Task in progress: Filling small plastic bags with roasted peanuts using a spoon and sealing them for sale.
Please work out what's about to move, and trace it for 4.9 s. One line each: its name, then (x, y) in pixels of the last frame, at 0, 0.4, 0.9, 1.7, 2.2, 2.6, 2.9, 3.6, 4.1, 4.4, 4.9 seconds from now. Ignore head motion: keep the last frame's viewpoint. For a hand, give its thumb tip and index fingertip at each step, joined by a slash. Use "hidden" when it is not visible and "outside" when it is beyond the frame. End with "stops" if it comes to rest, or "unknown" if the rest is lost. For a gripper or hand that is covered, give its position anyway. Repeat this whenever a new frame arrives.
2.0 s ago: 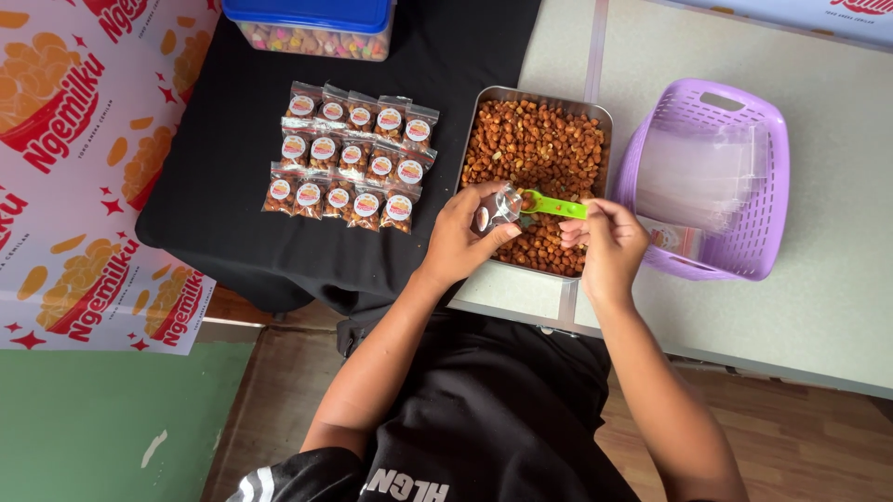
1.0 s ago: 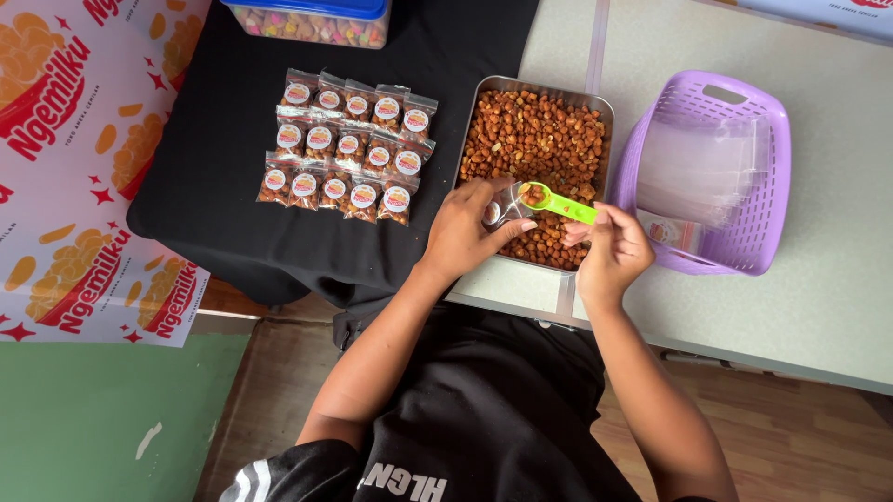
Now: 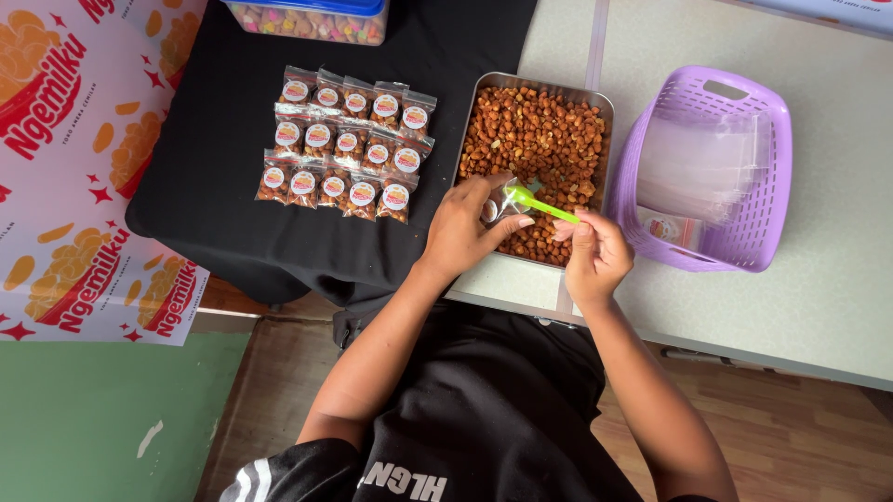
green plastic measuring spoon: (544, 208) (562, 194) (545, 197) (541, 197) (543, 196) (547, 194) (541, 193) (542, 172) (535, 178) stops
small clear zip bag with round sticker: (500, 204) (499, 192) (479, 187) (462, 179) (464, 178) (467, 167) (476, 159) (483, 170) stops
left hand: (528, 222)/(509, 180) (518, 203)/(505, 183) (476, 196)/(488, 174) (484, 187)/(460, 158) (478, 184)/(458, 147) (499, 177)/(473, 138) (493, 172)/(471, 127) (502, 184)/(482, 146) stops
right hand: (582, 221)/(574, 212) (608, 212)/(600, 198) (586, 203)/(574, 194) (580, 202)/(571, 194) (579, 200)/(571, 191) (565, 203)/(566, 189) (554, 200)/(559, 184) (566, 173)/(560, 165) (558, 175)/(553, 170) stops

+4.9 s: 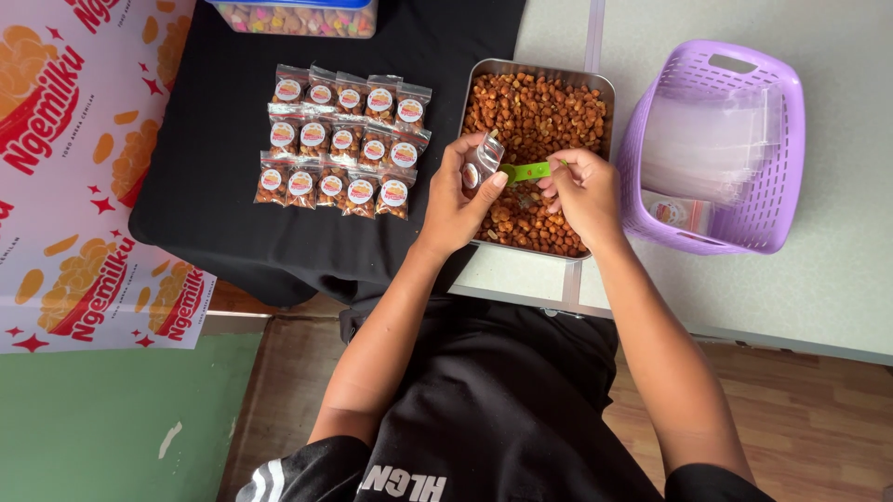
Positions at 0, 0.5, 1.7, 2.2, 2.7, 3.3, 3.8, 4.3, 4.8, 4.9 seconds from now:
green plastic measuring spoon: (529, 172) (525, 172) (561, 154) (552, 163) (541, 171) (557, 159) (553, 154) (551, 157) (557, 180) (559, 182)
small clear zip bag with round sticker: (481, 165) (480, 163) (494, 171) (495, 173) (494, 174) (492, 168) (447, 159) (451, 163) (469, 163) (469, 165)
left hand: (501, 173)/(482, 137) (501, 171)/(482, 137) (522, 188)/(494, 146) (527, 190)/(495, 148) (526, 190)/(496, 149) (506, 175)/(494, 147) (412, 147)/(454, 128) (413, 151)/(471, 132) (478, 169)/(471, 129) (484, 174)/(470, 133)
right hand: (553, 164)/(547, 162) (552, 163)/(547, 162) (601, 158)/(598, 149) (588, 170)/(587, 159) (576, 185)/(569, 178) (600, 174)/(595, 156) (600, 154)/(590, 144) (594, 151)/(585, 145) (598, 172)/(589, 163) (599, 173)/(590, 165)

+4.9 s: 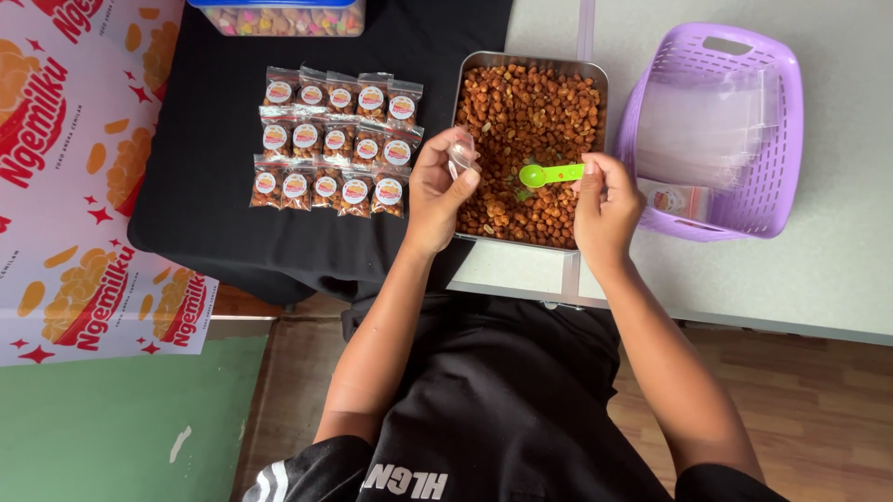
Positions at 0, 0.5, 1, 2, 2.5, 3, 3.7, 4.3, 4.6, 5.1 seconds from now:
green plastic measuring spoon: (553, 174) (549, 187) (541, 193) (531, 193) (531, 194) (532, 195) (537, 193) (533, 195) (539, 192) (540, 197)
small clear zip bag with round sticker: (460, 160) (471, 169) (480, 168) stops
left hand: (476, 169)/(460, 129) (500, 191)/(475, 139) (502, 188)/(479, 132) (514, 199)/(490, 145) (513, 194)/(490, 145) (511, 194)/(491, 149) (504, 190)/(487, 148) (506, 191)/(488, 144) stops
right hand: (593, 164)/(583, 156) (582, 164)/(572, 161) (570, 171)/(560, 176) (557, 174)/(549, 175) (559, 172)/(550, 176) (556, 174)/(548, 181) (566, 167)/(557, 179) stops

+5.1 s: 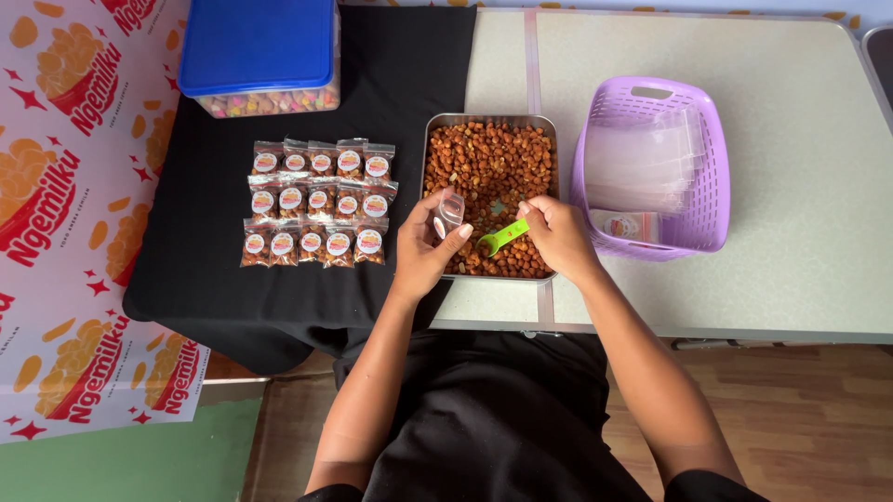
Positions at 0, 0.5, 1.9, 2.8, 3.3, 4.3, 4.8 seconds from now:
green plastic measuring spoon: (507, 234) (507, 230) (502, 213) (489, 220) (517, 204) (508, 216) (510, 207)
left hand: (469, 228)/(450, 189) (469, 229)/(451, 192) (482, 236)/(463, 198) (489, 245)/(465, 207) (486, 247)/(467, 210) (491, 250)/(469, 215) (469, 228)/(423, 199)
right hand: (524, 210)/(519, 221) (532, 201)/(522, 214) (540, 216)/(528, 214) (518, 233)/(510, 231) (553, 207)/(542, 202) (528, 208)/(522, 211) (524, 213)/(519, 207)

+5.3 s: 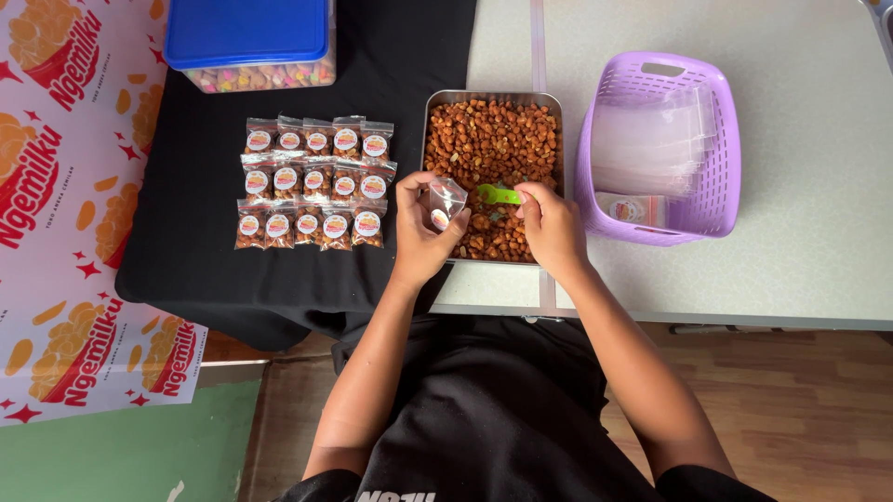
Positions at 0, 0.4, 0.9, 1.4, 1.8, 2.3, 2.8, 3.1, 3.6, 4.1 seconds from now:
green plastic measuring spoon: (502, 195) (501, 200) (502, 203) (508, 195) (521, 182) (512, 189) (512, 189) (520, 185) (509, 189) (508, 191)
small clear zip bag with round sticker: (444, 204) (454, 203) (453, 200) (461, 201) (468, 203) (472, 205) (471, 205) (464, 207) (464, 213) (464, 215)
left hand: (466, 211)/(432, 178) (477, 212)/(451, 171) (476, 210)/(447, 165) (483, 213)/(459, 169) (488, 216)/(465, 172) (491, 215)/(469, 172) (491, 220)/(464, 171) (496, 220)/(464, 167) (498, 236)/(471, 179) (498, 229)/(478, 187)
right hand: (523, 195)/(515, 192) (522, 189)/(512, 191) (529, 186)/(517, 190) (539, 184)/(525, 184) (560, 189)/(547, 182) (550, 200)/(539, 194) (549, 201)/(536, 196) (553, 195)/(543, 186) (538, 193)/(526, 187) (538, 193)/(526, 188)

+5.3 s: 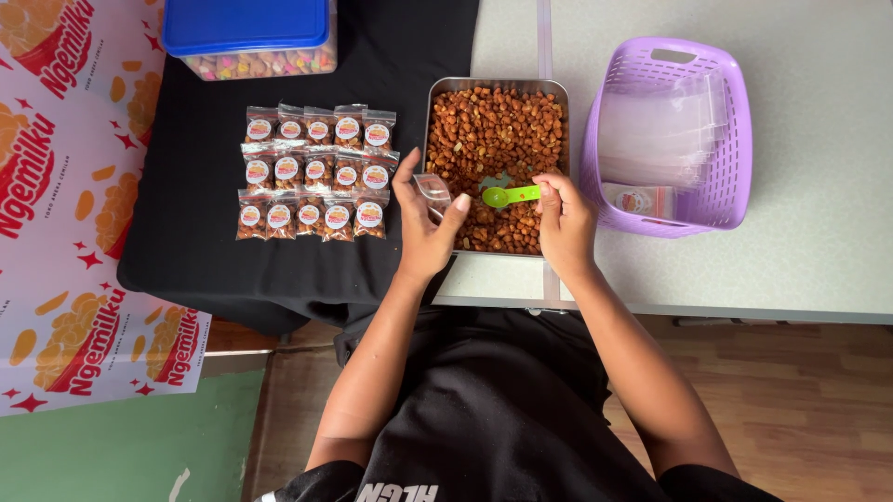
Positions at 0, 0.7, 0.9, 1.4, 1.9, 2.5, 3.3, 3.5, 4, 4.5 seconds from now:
green plastic measuring spoon: (515, 195) (495, 203) (495, 202) (494, 208) (488, 208) (493, 207) (508, 189) (515, 180) (523, 172) (507, 182)
small clear zip bag with round sticker: (434, 197) (443, 190) (444, 191) (443, 191) (443, 190) (445, 190) (450, 193) (454, 193) (467, 196) (470, 197)
left hand: (462, 197)/(417, 152) (475, 197)/(424, 148) (476, 198)/(424, 148) (468, 194)/(424, 147) (468, 194)/(428, 148) (466, 194)/(429, 148) (473, 195)/(441, 150) (478, 198)/(448, 150) (494, 203)/(465, 156) (493, 204)/(465, 156)
right hand: (546, 184)/(534, 181) (518, 195)/(510, 193) (516, 192)/(508, 194) (520, 190)/(510, 198) (513, 190)/(503, 201) (518, 186)/(507, 200) (545, 178)/(528, 183) (557, 174)/(541, 176) (567, 177)/(552, 175) (548, 192)/(534, 188)

